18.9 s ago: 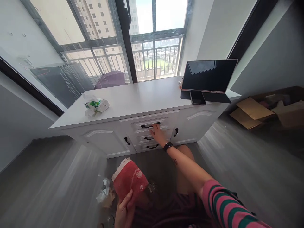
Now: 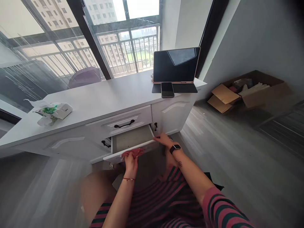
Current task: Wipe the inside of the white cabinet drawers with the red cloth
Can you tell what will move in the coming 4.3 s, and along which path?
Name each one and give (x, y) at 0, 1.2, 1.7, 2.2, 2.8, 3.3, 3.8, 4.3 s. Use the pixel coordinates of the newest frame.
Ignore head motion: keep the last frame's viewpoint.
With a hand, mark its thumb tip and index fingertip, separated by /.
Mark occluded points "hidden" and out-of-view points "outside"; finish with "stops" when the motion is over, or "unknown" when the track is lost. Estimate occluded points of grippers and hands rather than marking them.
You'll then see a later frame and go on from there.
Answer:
red cloth with white edge: hidden (136, 157) (118, 161) (146, 148) (131, 154) (105, 169) (107, 177) (119, 169)
right hand: (153, 138)/(156, 141) (151, 135)/(157, 141) (151, 135)/(157, 141) (151, 135)/(156, 141) (150, 134)/(156, 141) (142, 152)/(143, 152) (138, 142)/(137, 144) (135, 135)/(134, 134)

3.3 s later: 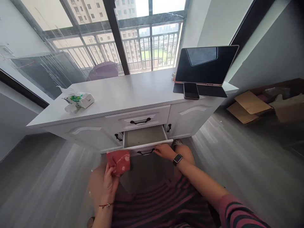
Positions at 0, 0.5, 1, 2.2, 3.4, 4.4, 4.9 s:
red cloth with white edge: (119, 162) (120, 170) (132, 165) (156, 183) outside (140, 169) (155, 168)
white drawer with black handle: (145, 141) (144, 137) (143, 135) stops
left hand: (117, 166)/(113, 159) (113, 170)/(111, 162) (125, 163)/(126, 160) (150, 193)/(144, 174) outside/(140, 205) (142, 184)/(145, 164) (157, 182)/(160, 159)
right hand: (154, 151)/(155, 151) (151, 140)/(150, 142) (147, 133)/(147, 132) (167, 192)/(161, 179) outside/(172, 199) (144, 183)/(144, 164) unknown

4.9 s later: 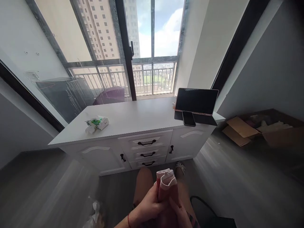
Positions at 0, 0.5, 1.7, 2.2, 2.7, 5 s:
red cloth with white edge: (167, 188) (154, 192) (150, 198) (138, 194) (127, 191) (118, 186)
white drawer with black handle: (146, 141) (146, 141) (146, 141) (146, 141) (145, 142) (152, 158)
left hand: (171, 201)/(170, 180) (153, 207)/(155, 191) (147, 191)/(152, 192) unknown

